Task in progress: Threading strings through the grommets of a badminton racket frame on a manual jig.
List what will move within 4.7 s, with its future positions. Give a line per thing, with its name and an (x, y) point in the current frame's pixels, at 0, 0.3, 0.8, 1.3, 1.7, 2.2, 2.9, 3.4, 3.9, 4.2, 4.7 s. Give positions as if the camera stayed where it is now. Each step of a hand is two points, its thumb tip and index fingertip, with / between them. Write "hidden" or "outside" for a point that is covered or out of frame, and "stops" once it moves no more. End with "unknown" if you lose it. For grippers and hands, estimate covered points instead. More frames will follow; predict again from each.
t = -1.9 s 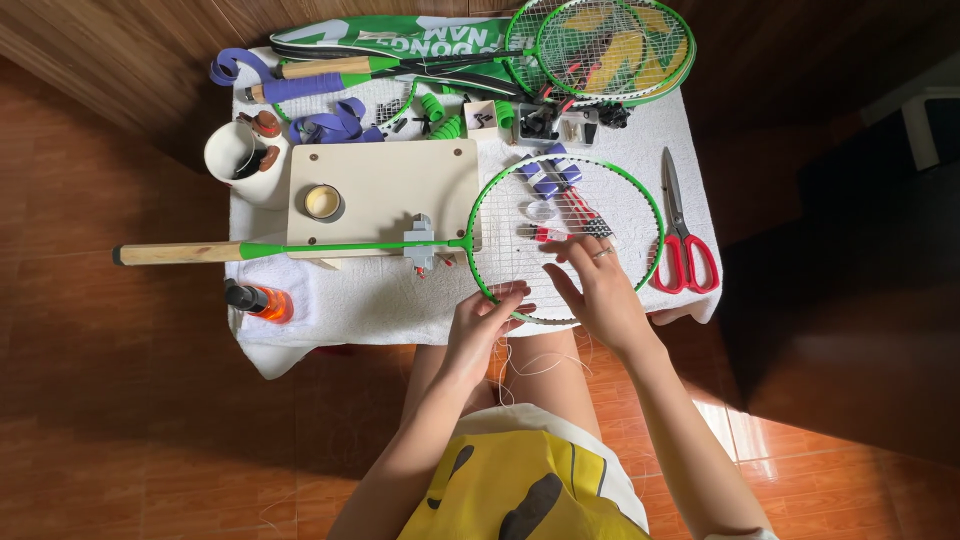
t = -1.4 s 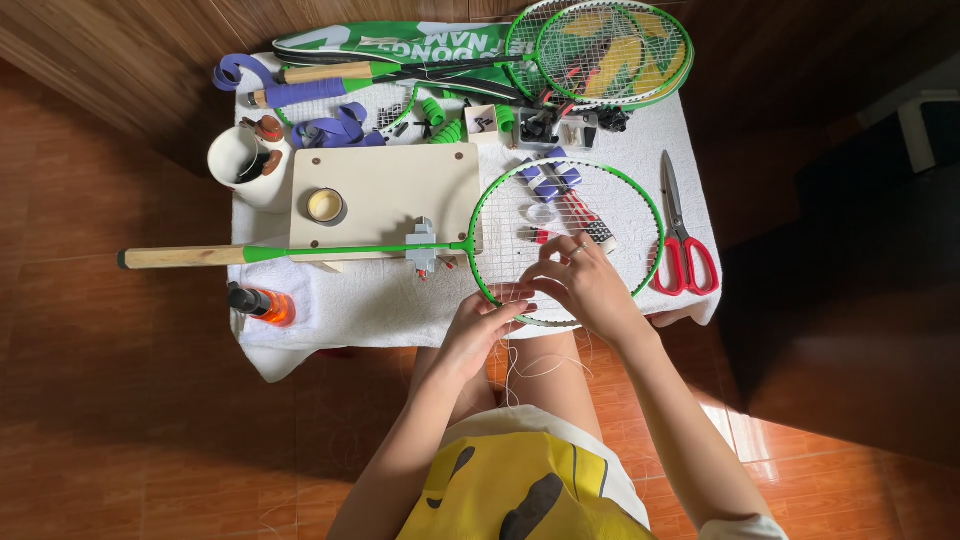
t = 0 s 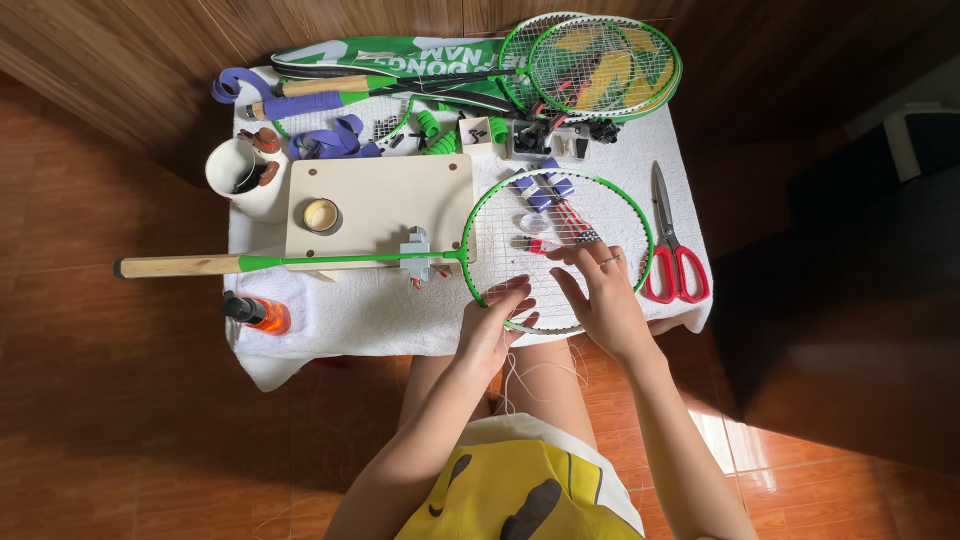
left hand: (523, 292)/(526, 282) (517, 289)/(521, 281) (515, 289)/(520, 281) (505, 282)/(519, 278) (514, 283)/(519, 273) (515, 278)/(516, 274) (500, 270)/(517, 260) (486, 264)/(504, 244) (490, 268)/(504, 255) (493, 265)/(523, 267) (494, 265)/(520, 264)
right hand: (557, 275)/(553, 256) (555, 273)/(551, 253) (545, 284)/(539, 260) (532, 269)/(522, 261) (535, 255)/(539, 244) (552, 282)/(529, 264) (556, 288)/(545, 266) (541, 268)/(535, 253) (539, 261)/(539, 238) (540, 260)/(534, 247) (543, 271)/(537, 259)

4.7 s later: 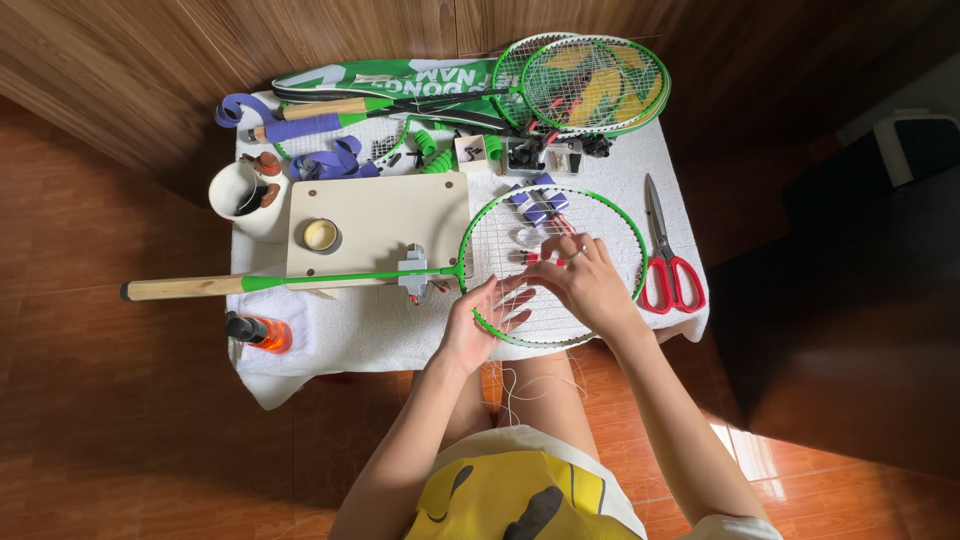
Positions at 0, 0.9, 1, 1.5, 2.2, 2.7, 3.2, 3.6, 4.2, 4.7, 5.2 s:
left hand: (490, 276)/(516, 275) (491, 286)/(512, 270) (489, 286)/(511, 271) (491, 280)/(522, 270) (488, 282)/(517, 259) (488, 284)/(511, 255) (481, 285)/(511, 255) (477, 278)/(509, 249) stops
right hand: (537, 281)/(531, 269) (538, 294)/(527, 276) (537, 293)/(526, 273) (537, 270)/(529, 257) (518, 247)/(514, 231) (539, 291)/(522, 261) (534, 290)/(522, 266) (537, 275)/(531, 256) (531, 243)/(519, 238) (526, 248)/(523, 235) (541, 278)/(522, 249)

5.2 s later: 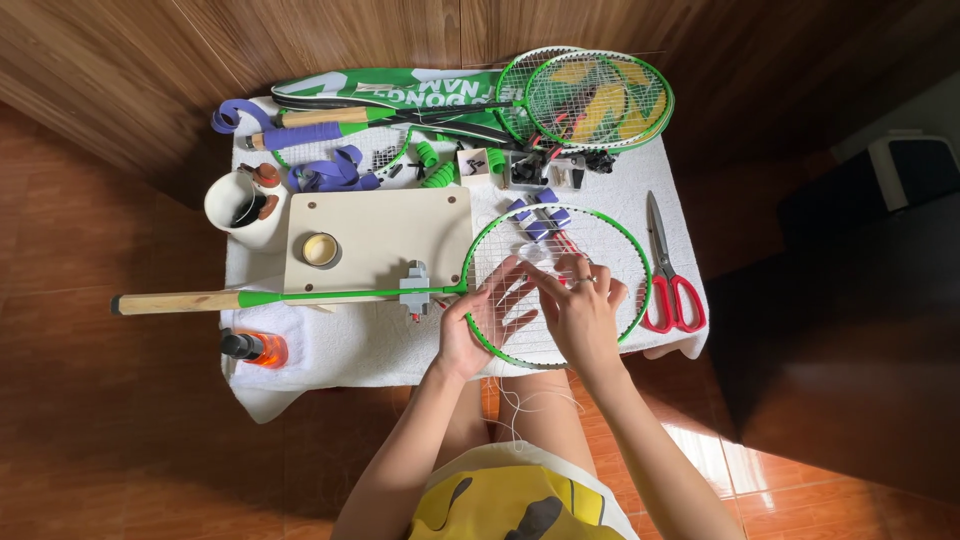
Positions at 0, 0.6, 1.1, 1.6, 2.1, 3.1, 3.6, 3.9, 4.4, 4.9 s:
left hand: (483, 289)/(515, 257) (475, 271)/(515, 250) (472, 263)/(513, 247) (471, 265)/(511, 248) (466, 264)/(512, 243) (468, 264)/(509, 240) (463, 264)/(506, 235) (460, 264)/(505, 236) (462, 263)/(504, 236) (450, 264)/(488, 236)
right hand: (545, 291)/(526, 262) (544, 277)/(534, 255) (533, 256)/(531, 241) (538, 272)/(529, 250) (542, 261)/(541, 243) (533, 260)/(517, 239) (532, 261)/(517, 242) (533, 252)/(520, 234) (535, 229)/(522, 234) (519, 213)/(519, 197)

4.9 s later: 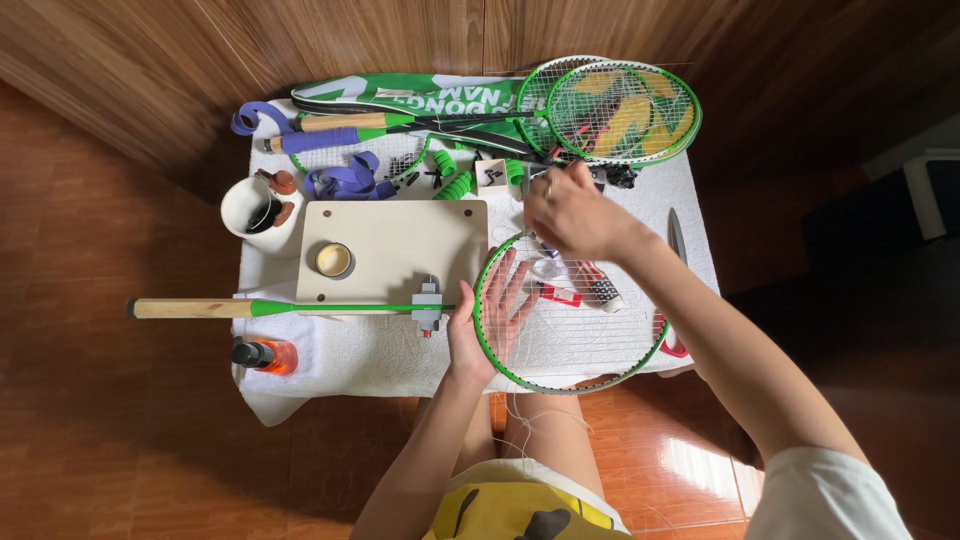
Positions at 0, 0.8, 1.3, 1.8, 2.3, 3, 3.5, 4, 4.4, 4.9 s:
left hand: (458, 277)/(499, 249) (431, 314)/(453, 342) (484, 228)/(486, 226) (494, 235)/(489, 233) (501, 240)/(499, 237) stops
right hand: (532, 226)/(532, 209) (533, 218)/(526, 216) (532, 252)/(541, 243) (525, 251)/(537, 245) (523, 249)/(535, 239) (524, 249)/(535, 241) (525, 251)/(536, 240) (525, 246)/(537, 238) (522, 251)/(533, 241) (528, 251)/(534, 246)

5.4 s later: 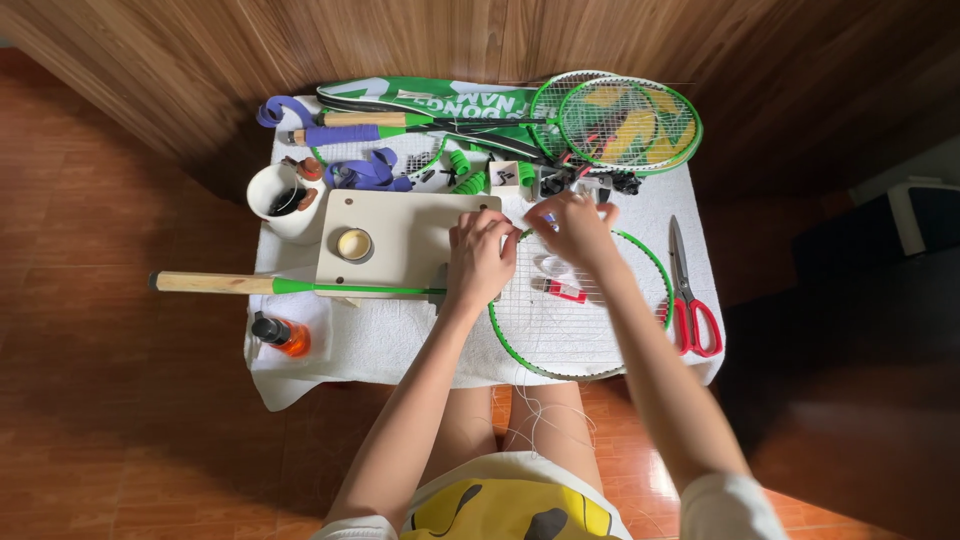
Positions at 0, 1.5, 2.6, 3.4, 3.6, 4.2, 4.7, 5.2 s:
right hand: (526, 224)/(533, 218) (558, 157)/(550, 165) (533, 175)/(539, 170) (534, 227)/(537, 224) (616, 114)/(617, 118) (533, 239)/(528, 229) (709, 40)/(717, 43) (533, 224)/(530, 218)

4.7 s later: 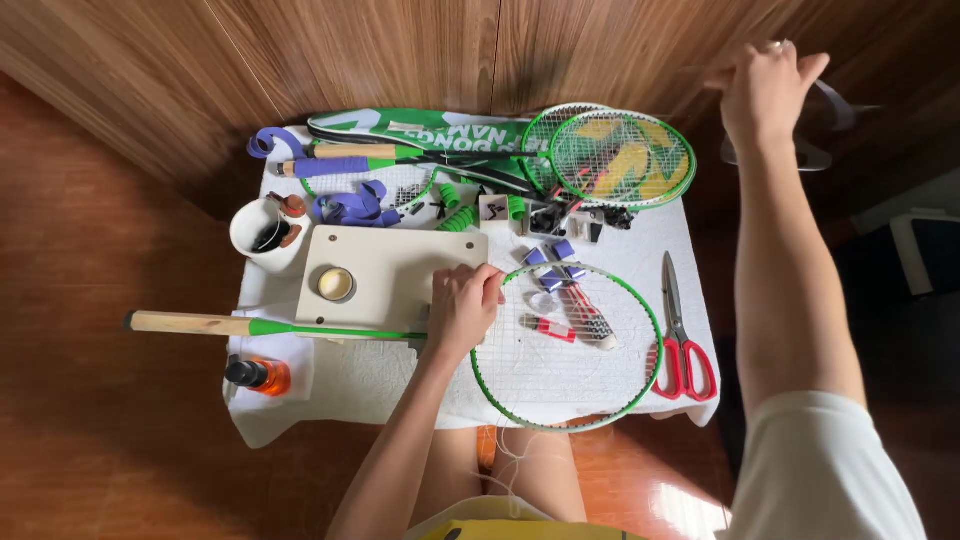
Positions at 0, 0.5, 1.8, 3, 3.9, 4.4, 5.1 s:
right hand: (698, 81)/(706, 84) (519, 265)/(516, 258) (548, 194)/(543, 198) unknown

